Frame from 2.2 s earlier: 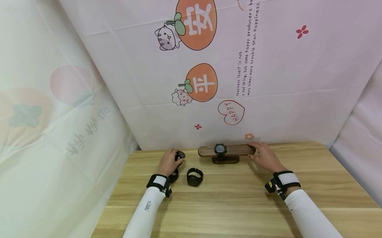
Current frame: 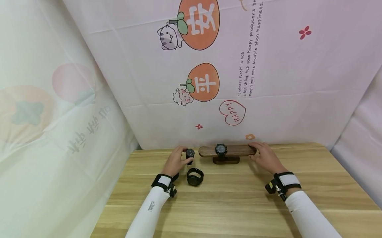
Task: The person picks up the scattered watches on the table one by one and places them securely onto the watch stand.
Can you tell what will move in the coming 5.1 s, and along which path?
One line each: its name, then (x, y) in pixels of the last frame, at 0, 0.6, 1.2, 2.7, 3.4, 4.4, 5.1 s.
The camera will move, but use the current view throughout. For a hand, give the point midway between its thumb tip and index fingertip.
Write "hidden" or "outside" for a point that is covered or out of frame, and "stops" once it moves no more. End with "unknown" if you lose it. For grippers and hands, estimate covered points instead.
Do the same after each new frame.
small black watch with a glossy round face: (190, 154) (192, 153) (196, 152) (202, 151) (204, 151) stops
left hand: (195, 154) (197, 153) (200, 152) (207, 151) (209, 151) stops

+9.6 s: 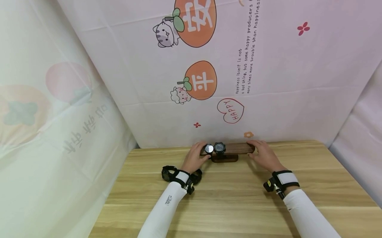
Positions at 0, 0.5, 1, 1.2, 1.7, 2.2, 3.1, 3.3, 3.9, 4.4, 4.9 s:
large black digital sports watch: (196, 177) (196, 177) (196, 177) (196, 177) (196, 177) (196, 177) (196, 177) (194, 178) (196, 180) (200, 180) (207, 181)
left hand: (212, 149) (210, 150) (206, 151) (205, 152) (204, 160) (199, 168) (193, 176) (194, 177) (196, 178) (201, 179) (207, 178)
right hand: (251, 148) (252, 148) (253, 149) (252, 149) (251, 152) (244, 158) (237, 172) (236, 173) (233, 175) (232, 177) (231, 177)

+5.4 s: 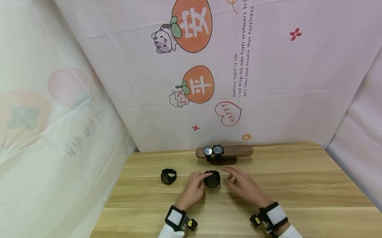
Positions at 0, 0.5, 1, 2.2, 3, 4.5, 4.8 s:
large black digital sports watch: (212, 181) (216, 183) (218, 184) (220, 180) stops
left hand: (211, 178) (215, 179) (217, 180) (220, 180) (222, 180) (207, 159) (206, 154)

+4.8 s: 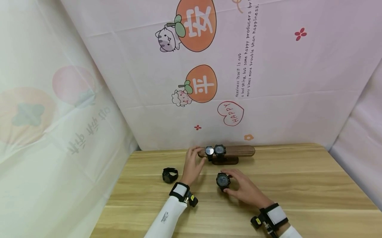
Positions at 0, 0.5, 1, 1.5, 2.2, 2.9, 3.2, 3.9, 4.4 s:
large black digital sports watch: (224, 179) (226, 178) (235, 170) (245, 165) (253, 161) (257, 158) (256, 156) (253, 153) (250, 153)

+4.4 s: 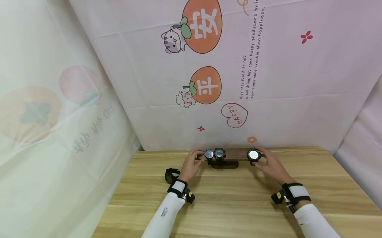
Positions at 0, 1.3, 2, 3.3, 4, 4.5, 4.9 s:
large black digital sports watch: (254, 155) (250, 155) (248, 155) (241, 154) (238, 154) (236, 154) (234, 154)
right hand: (257, 155) (253, 154) (251, 154) (244, 154) (242, 154) (240, 154) (238, 154)

